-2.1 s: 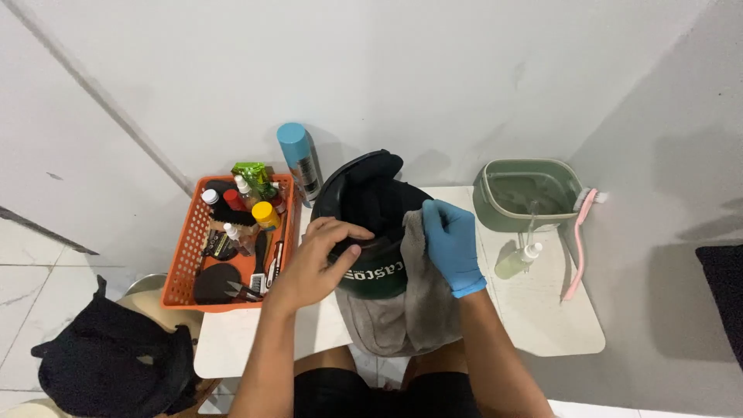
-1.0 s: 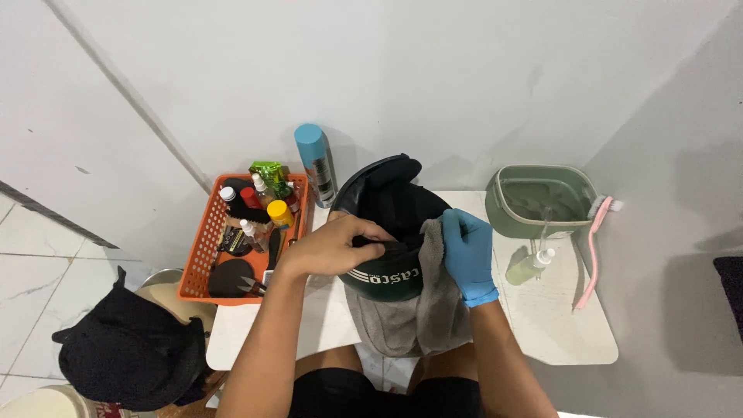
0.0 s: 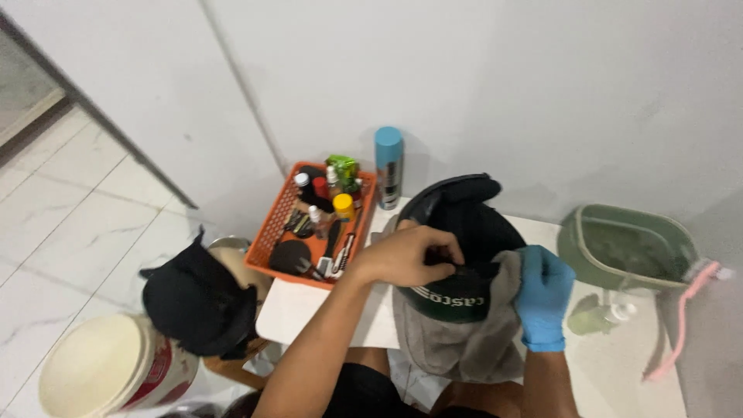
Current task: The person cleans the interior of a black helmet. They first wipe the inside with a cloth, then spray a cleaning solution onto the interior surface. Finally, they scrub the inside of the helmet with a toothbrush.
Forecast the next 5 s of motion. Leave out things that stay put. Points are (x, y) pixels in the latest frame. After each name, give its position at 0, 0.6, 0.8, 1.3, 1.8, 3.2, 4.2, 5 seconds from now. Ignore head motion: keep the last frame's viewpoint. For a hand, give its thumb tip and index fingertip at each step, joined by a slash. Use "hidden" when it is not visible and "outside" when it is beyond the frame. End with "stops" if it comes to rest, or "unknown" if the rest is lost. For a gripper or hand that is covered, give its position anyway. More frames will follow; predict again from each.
black helmet: (456, 246) (466, 245) (467, 246) (470, 249) (464, 252) (478, 254) (477, 254) (471, 251)
gray cloth: (478, 332) (481, 348) stops
left hand: (455, 272)/(457, 266) (489, 302)/(479, 263) (494, 306)/(482, 267) (488, 315)/(462, 277) (451, 283)/(463, 284) (471, 302)/(477, 302) (461, 296)/(471, 295) (463, 294)/(472, 286)
right hand: (533, 243)/(520, 272) (566, 255)/(559, 238) (509, 279)/(514, 259) (555, 311)/(567, 289) (474, 287)/(482, 280) (492, 291)/(494, 286) (492, 294)/(490, 293) (479, 296)/(480, 291)

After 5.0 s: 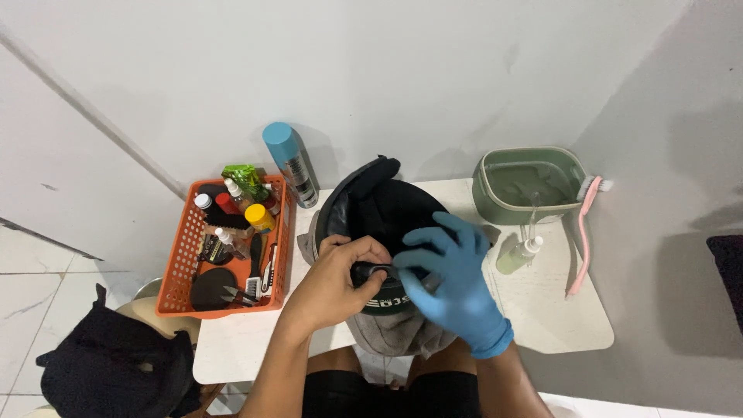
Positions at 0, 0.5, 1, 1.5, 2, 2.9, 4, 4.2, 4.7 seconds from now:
left hand: (382, 278)/(389, 267) (362, 271)/(382, 268) (363, 276)/(385, 267) (367, 280)/(386, 270) (382, 291)/(386, 277) (388, 299)/(388, 289) (397, 308)/(386, 288) stops
right hand: (400, 274)/(399, 268) (389, 287)/(390, 283) (396, 286)/(392, 286) (396, 290)/(390, 287) (388, 290)/(397, 276) (390, 290)/(401, 294) (393, 293)/(392, 295) (392, 293)/(391, 293) (393, 291)/(389, 289)

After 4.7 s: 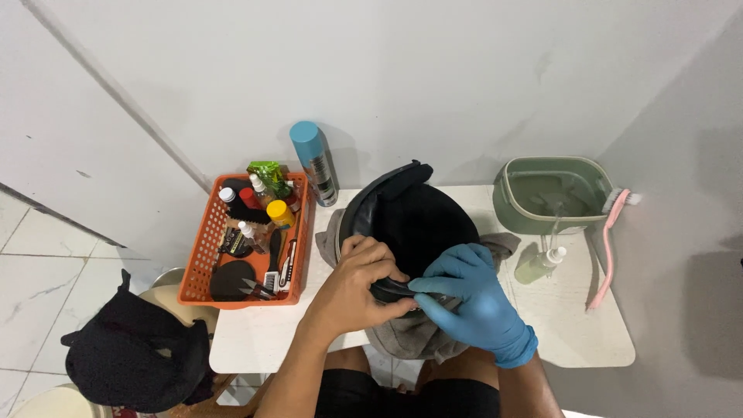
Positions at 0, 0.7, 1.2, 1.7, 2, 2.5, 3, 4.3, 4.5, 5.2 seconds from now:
black helmet: (407, 238) (406, 236) (408, 241) (403, 250) (401, 253) (397, 260) (405, 250) (384, 254) (385, 252) (390, 248)
left hand: (418, 304)/(406, 285) (416, 301)/(407, 282) (416, 310)/(404, 294) (399, 323)/(386, 307) (399, 326)/(386, 314) (385, 333)/(380, 313) (362, 309)/(368, 289) (368, 293)/(362, 283) (358, 283)/(356, 267) (357, 277)/(359, 262)
right hand: (415, 292)/(411, 289) (413, 291)/(406, 285) (436, 305)/(433, 283) (460, 308)/(462, 279) (459, 307)/(463, 281) (445, 317)/(457, 280) (439, 335)/(452, 289) (482, 321)/(493, 294) (466, 315)/(487, 279) (448, 304)/(466, 275)

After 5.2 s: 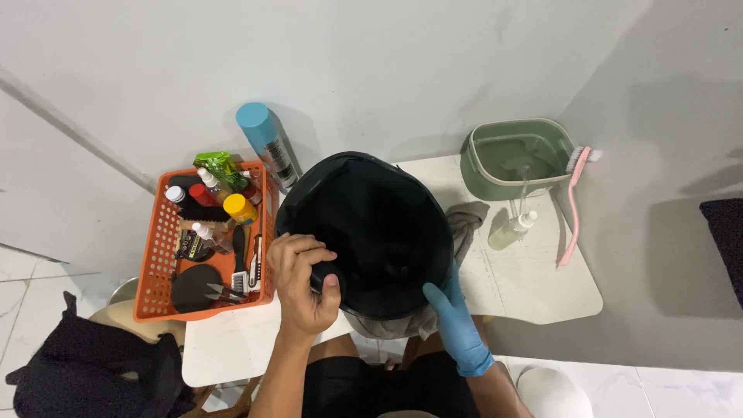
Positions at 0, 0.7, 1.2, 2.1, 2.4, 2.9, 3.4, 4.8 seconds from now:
black helmet: (365, 236) (375, 236) (375, 225) (375, 229) (378, 238) (375, 232) stops
left hand: (332, 274)/(332, 256) (361, 287)/(361, 264) (365, 254)/(360, 249) (375, 259)/(361, 237) (382, 269)/(363, 254) (384, 268)/(360, 249) (384, 267)/(362, 250) (372, 266)/(355, 258)
right hand: (429, 284)/(443, 252) (424, 297)/(437, 268) (423, 287)/(428, 261) (421, 282)/(429, 256) (406, 294)/(419, 264) (406, 292)/(420, 264) (415, 288)/(430, 256) (424, 274)/(438, 244)

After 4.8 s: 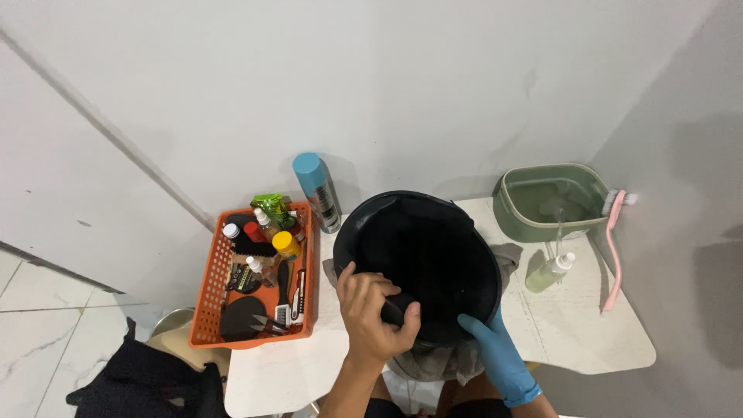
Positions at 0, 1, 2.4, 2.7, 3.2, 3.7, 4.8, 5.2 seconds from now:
black helmet: (418, 268) (421, 274) (414, 281) (405, 298) (411, 301) (416, 296) stops
left hand: (415, 302)/(397, 294) (422, 307)/(403, 302) (401, 314)/(390, 309) (383, 323)/(370, 326) (361, 295)/(350, 311) (382, 287)/(368, 305) (359, 271)/(365, 248) (389, 355)/(337, 317)
right hand: (461, 313)/(473, 285) (465, 314)/(488, 279) (436, 348)/(435, 334) (461, 353)/(473, 323) (475, 311)/(484, 280) (479, 309)/(494, 267) (466, 321)/(485, 285) (478, 329)/(486, 293)

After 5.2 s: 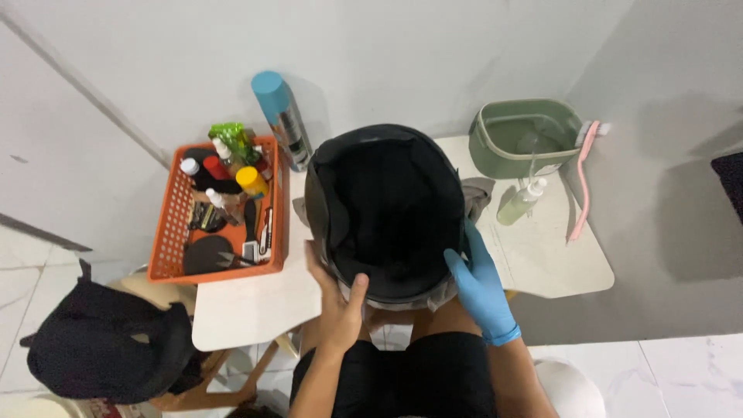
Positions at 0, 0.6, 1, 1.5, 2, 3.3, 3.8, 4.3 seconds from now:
black helmet: (387, 216) (397, 204) (394, 202) (394, 201) (386, 207) (384, 217) (381, 222) (369, 227)
left hand: (359, 273)/(305, 241) (363, 263)/(311, 225) (358, 265)/(311, 224) (354, 262)/(313, 219) (348, 274)/(307, 224) (342, 276)/(314, 226) (431, 283)/(409, 229) (432, 271)/(411, 220)
right hand: (450, 249)/(459, 217) (441, 250)/(460, 214) (444, 250)/(462, 213) (438, 251)/(457, 211) (436, 256)/(454, 219) (422, 273)/(445, 235) (452, 272)/(422, 259) (425, 298)/(452, 254)

